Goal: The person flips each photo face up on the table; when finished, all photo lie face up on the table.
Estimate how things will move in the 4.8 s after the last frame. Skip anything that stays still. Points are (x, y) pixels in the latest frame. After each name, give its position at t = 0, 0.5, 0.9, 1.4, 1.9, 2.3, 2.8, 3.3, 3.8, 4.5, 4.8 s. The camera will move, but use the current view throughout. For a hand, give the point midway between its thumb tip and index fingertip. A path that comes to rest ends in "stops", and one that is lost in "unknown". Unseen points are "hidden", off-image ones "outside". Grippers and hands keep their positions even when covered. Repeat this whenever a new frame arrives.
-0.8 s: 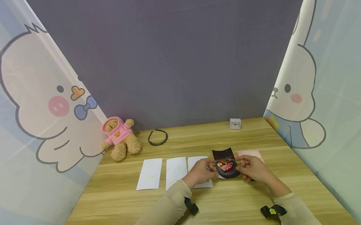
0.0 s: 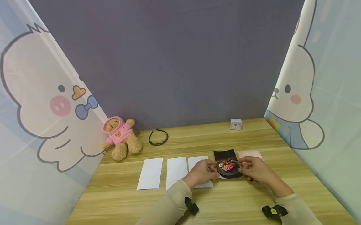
left hand: (220, 173) (220, 174) (220, 173) (215, 167) (200, 172) (194, 177) (195, 183) (196, 185) (196, 186) (196, 188) (196, 184)
right hand: (240, 168) (240, 169) (240, 169) (236, 166) (222, 170) (210, 175) (206, 182) (207, 185) stops

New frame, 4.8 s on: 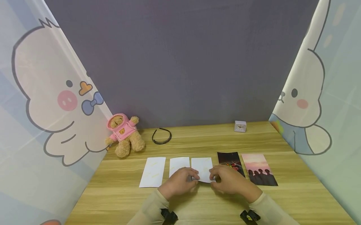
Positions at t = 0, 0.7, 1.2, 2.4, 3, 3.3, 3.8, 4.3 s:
left hand: (199, 185) (199, 178) (196, 170) (195, 169) (195, 171) (195, 172) stops
right hand: (212, 186) (212, 182) (213, 178) (215, 174) (213, 170) (214, 167) stops

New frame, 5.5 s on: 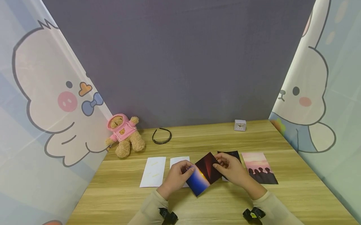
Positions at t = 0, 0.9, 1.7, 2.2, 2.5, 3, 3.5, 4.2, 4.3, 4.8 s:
blue sunset road photo: (204, 174) (204, 173) (205, 162) (203, 161) (202, 160) (201, 163) (202, 160) (203, 154) stops
left hand: (195, 172) (194, 169) (192, 171) (195, 169) (193, 168) (189, 170) (190, 166) stops
right hand: (214, 165) (216, 166) (221, 163) (219, 165) (218, 166) (216, 168) (216, 169) (216, 167) stops

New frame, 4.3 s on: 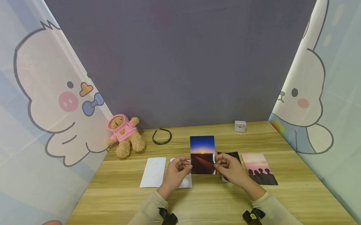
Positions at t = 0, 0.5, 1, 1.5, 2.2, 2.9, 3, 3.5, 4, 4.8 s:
blue sunset road photo: (203, 155) (203, 154) (203, 156) (203, 160) (204, 164) (205, 163) (205, 164) (205, 165) (204, 167) (203, 163)
left hand: (191, 166) (191, 165) (191, 166) (193, 169) (195, 173) (195, 175) (195, 175) (196, 176) (196, 176) (184, 171)
right hand: (215, 167) (216, 165) (215, 166) (215, 169) (215, 170) (215, 171) (215, 171) (216, 173) (215, 174) (205, 171)

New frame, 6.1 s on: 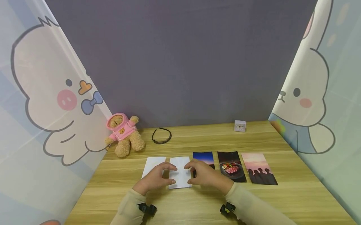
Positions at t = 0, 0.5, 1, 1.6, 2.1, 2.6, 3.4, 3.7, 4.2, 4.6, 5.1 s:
dark photo with fiery orange glow: (180, 173) (180, 173) (180, 173) (181, 173) (180, 172) (181, 170) (180, 166) (180, 164) (180, 161) stops
left hand: (175, 180) (175, 182) (176, 183) (176, 187) (176, 187) (175, 183) (173, 174) (173, 170) (172, 168) stops
right hand: (185, 180) (186, 183) (185, 185) (186, 187) (186, 187) (186, 186) (185, 177) (184, 173) (185, 168) (187, 160) (186, 156)

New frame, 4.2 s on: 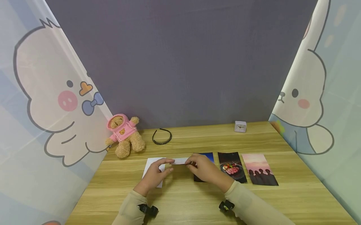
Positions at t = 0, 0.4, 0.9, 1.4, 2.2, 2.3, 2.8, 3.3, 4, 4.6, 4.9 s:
right hand: (185, 169) (187, 160) (187, 156) (190, 154) (191, 154) (191, 154) (190, 153) (189, 154) (189, 156) (196, 158) (197, 157)

